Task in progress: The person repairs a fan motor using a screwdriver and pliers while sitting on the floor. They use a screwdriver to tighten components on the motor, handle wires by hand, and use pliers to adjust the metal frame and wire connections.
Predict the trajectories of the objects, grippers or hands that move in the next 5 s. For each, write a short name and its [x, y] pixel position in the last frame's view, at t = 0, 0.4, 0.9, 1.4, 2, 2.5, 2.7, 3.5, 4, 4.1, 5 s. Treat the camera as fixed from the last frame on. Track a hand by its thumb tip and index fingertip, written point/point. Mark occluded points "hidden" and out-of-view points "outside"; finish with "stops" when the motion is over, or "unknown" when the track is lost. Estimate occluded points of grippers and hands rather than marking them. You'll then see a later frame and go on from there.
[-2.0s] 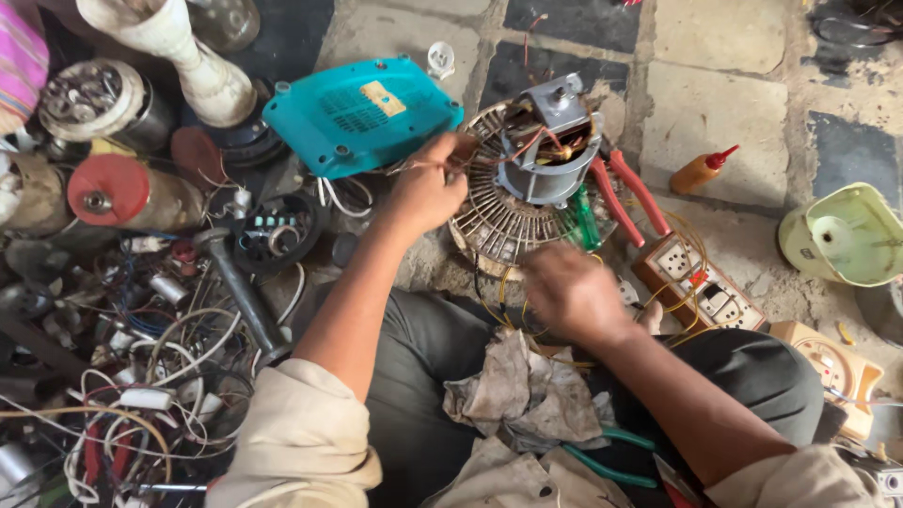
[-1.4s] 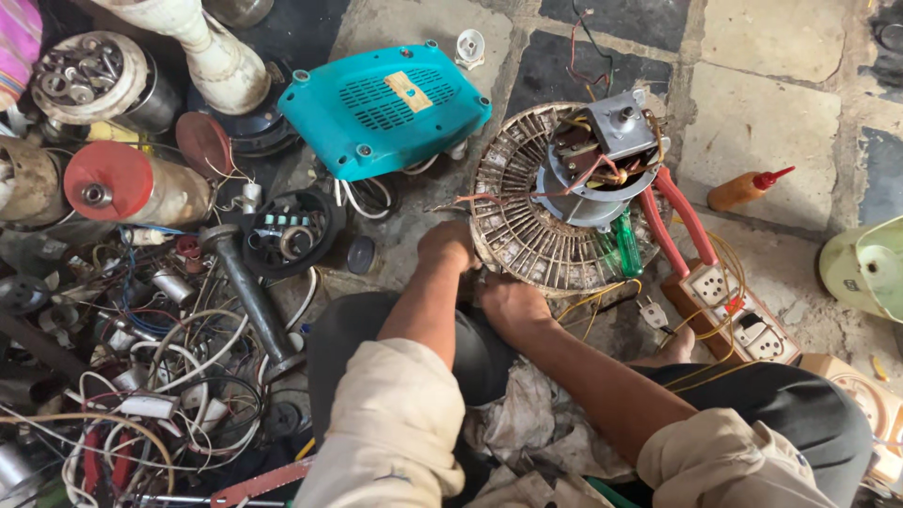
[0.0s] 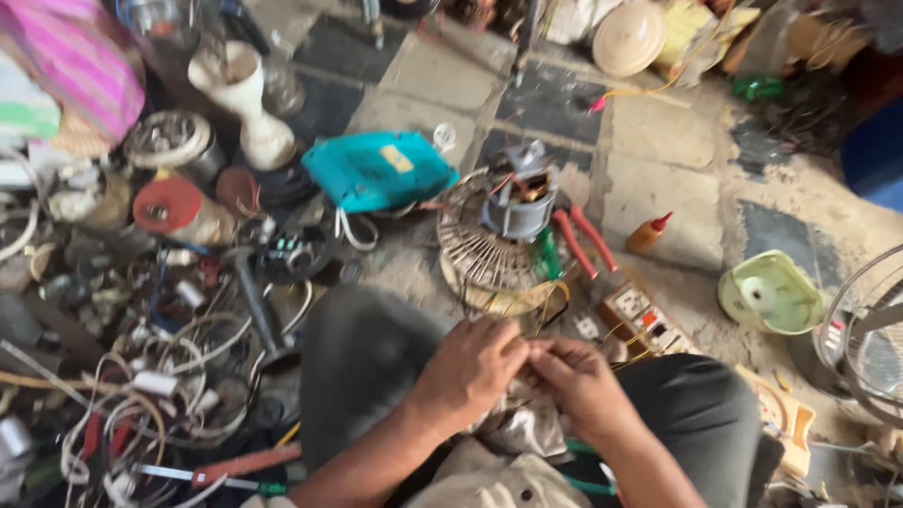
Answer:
metal electric motor with wires: [518, 195] [518, 195] [518, 195] [518, 195] [518, 195] [518, 195] [518, 195] [518, 195] [518, 195] [550, 202] [544, 194]
small black oval cap: [348, 272] [348, 272] [348, 272] [354, 269] [330, 340] [309, 329] [309, 329] hidden hidden hidden hidden
left hand: [516, 363]/[512, 357] [566, 446]/[565, 437] [375, 306]/[367, 292] [374, 283]/[343, 274] [403, 351]/[392, 319] [375, 312]/[369, 299] [402, 309]/[396, 296] [306, 246]/[302, 250] [509, 263]/[506, 238] [510, 245]/[500, 214] [505, 204]/[517, 195]
right hand: [538, 353]/[523, 354] [657, 333]/[645, 338] [750, 336]/[744, 344] [728, 351]/[726, 358] [726, 355]/[729, 351] [777, 366]/[778, 362] [771, 364]/[772, 362] [647, 258]/[641, 257] [612, 182]/[611, 184] [594, 172]/[590, 174] [589, 198]/[587, 192]

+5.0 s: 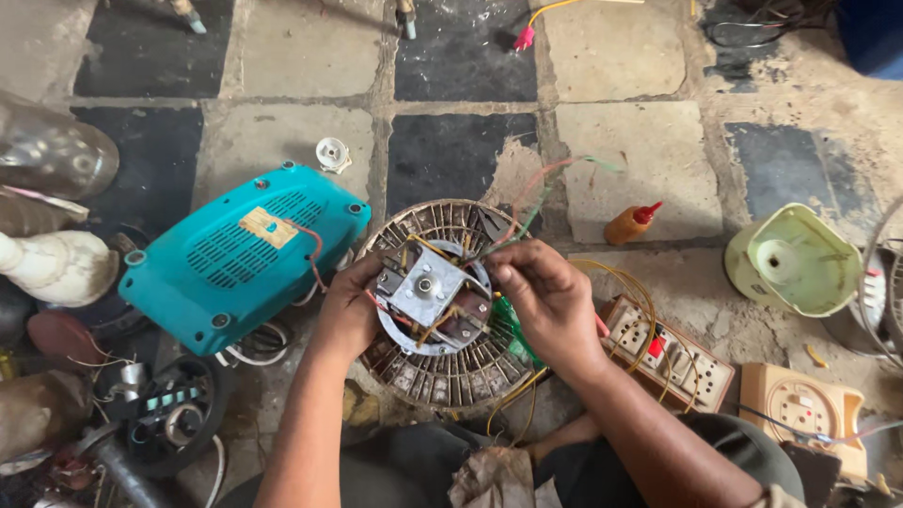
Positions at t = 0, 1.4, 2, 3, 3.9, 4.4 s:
metal electric motor with wires: [430, 296] [425, 303] [428, 301] [427, 300] [420, 304] [412, 314]
left hand: [396, 278]/[409, 258] [389, 280]/[404, 264] [389, 280]/[405, 262] [386, 278]/[400, 258] [313, 292]/[318, 271] [346, 314]/[348, 307]
right hand: [499, 272]/[493, 263] [492, 294]/[482, 286] [494, 292]/[483, 288] [497, 294]/[483, 285] [486, 288]/[479, 281] [494, 291]/[486, 266]

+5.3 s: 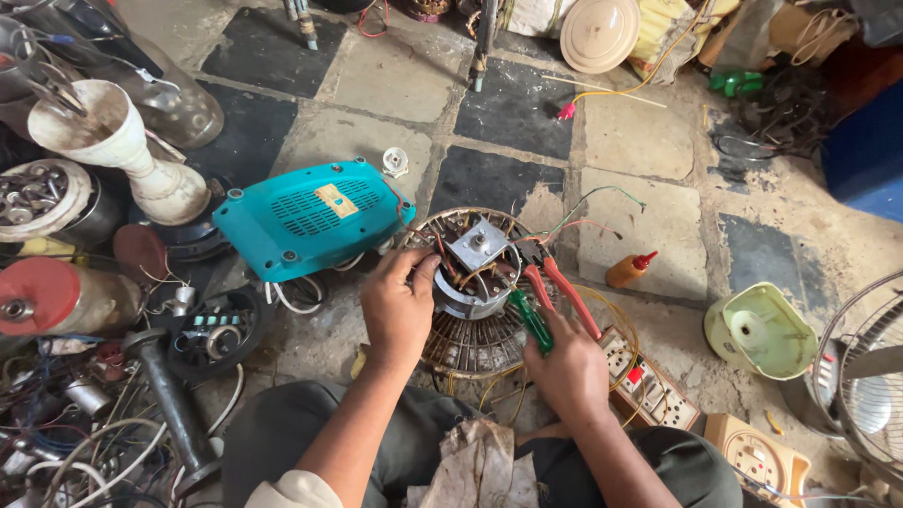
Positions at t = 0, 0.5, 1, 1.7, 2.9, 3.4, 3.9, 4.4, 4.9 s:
green-handled screwdriver: [532, 320] [702, 200] [454, 203] [437, 197] [431, 191] [436, 181] [439, 180] [442, 182] [443, 187]
right hand: [534, 338]/[545, 310] [785, 208]/[811, 185] [477, 207]/[473, 143] [443, 194]/[440, 139] [439, 187]/[429, 120] [445, 176]/[440, 114] [447, 181]/[449, 116] [447, 187]/[443, 121] [451, 186]/[450, 113]

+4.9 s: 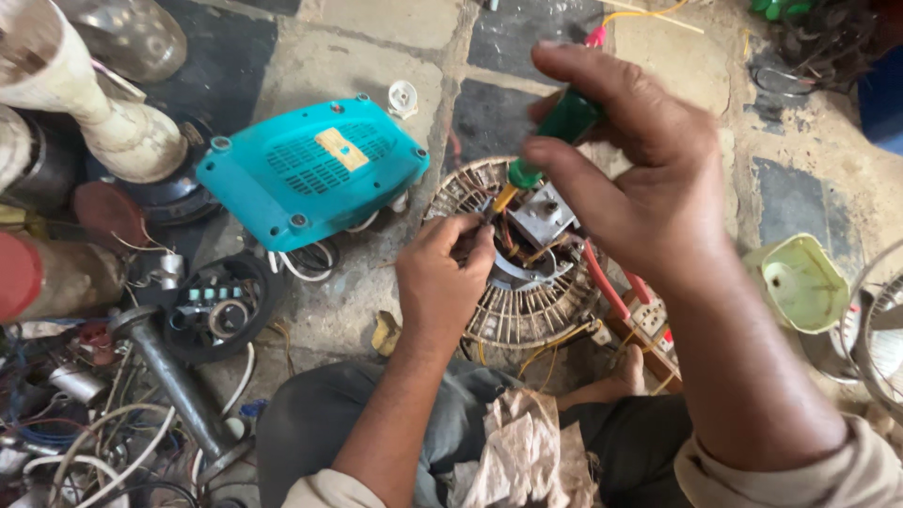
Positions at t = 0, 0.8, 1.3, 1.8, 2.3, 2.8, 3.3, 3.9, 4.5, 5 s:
green-handled screwdriver: [542, 152] [540, 169] [536, 163] [530, 169] [529, 169] [534, 160] [529, 158] [542, 151] [543, 163] [524, 165]
right hand: [543, 148]/[556, 43] [519, 171]/[525, 76] [561, 164]/[555, 125] [550, 180]/[520, 136] [498, 172]/[503, 96] [521, 171]/[512, 82] [518, 172]/[510, 70] [525, 156]/[558, 46] [515, 159]/[554, 76] [510, 181]/[506, 100]

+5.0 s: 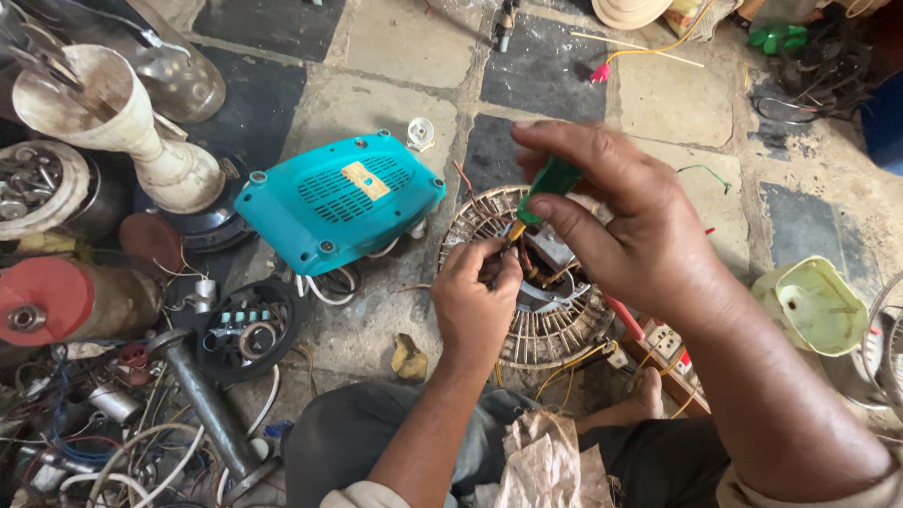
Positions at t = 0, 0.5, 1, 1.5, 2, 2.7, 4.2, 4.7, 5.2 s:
green-handled screwdriver: [542, 195] [542, 197] [562, 192] [567, 184] [559, 183] [523, 195] [538, 179] [829, 173] [737, 196]
left hand: [511, 255]/[503, 245] [516, 253]/[508, 241] [520, 262]/[505, 235] [522, 261]/[504, 233] [518, 264]/[504, 230] [520, 265]/[506, 230] [523, 262]/[510, 230] [511, 251]/[510, 223] [492, 245]/[497, 221]
right hand: [529, 208]/[525, 140] [524, 205]/[524, 130] [561, 201]/[552, 123] [569, 189]/[562, 109] [566, 185]/[551, 102] [512, 205]/[497, 145] [514, 193]/[534, 119] [782, 179]/outside [728, 200]/[806, 135]

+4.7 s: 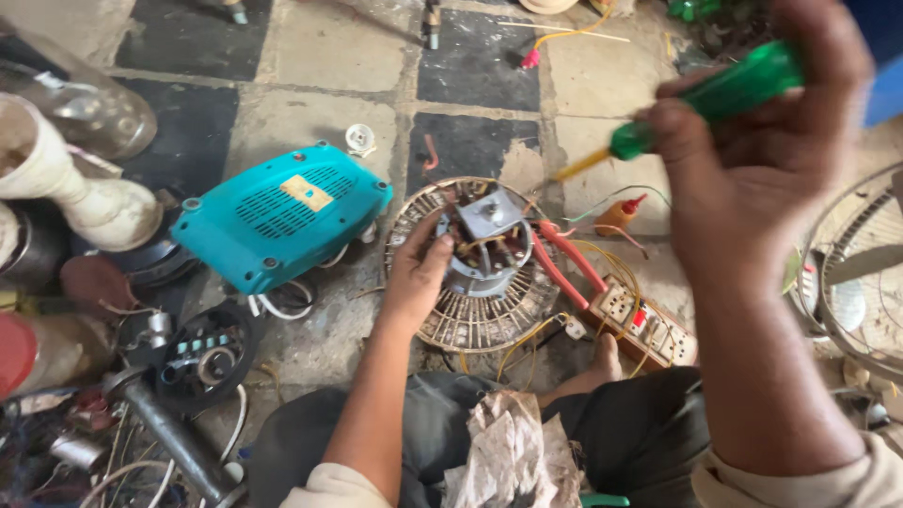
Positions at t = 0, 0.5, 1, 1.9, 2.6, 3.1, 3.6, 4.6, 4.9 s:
metal electric motor with wires: [484, 241] [471, 240] [507, 227] [508, 254] [505, 257] [501, 260] [498, 261] stops
green-handled screwdriver: [677, 119] [618, 153] [617, 156] [595, 164] [597, 162] [594, 165] [580, 173] [571, 152] [572, 165]
left hand: [449, 238]/[447, 211] [430, 235]/[435, 211] [509, 237]/[505, 204] [539, 216]/[536, 208] [539, 226]/[528, 217] [536, 235]/[525, 224] [535, 235]/[525, 223] [535, 234]/[517, 220] [533, 233]/[518, 223]
right hand: [646, 130]/[744, 50] [614, 157]/[661, 87] [639, 160]/[649, 106] [613, 171]/[616, 121] [584, 163]/[586, 107] [579, 171]/[584, 98] [567, 170]/[574, 90] [552, 147]/[561, 67] [547, 163]/[561, 86]

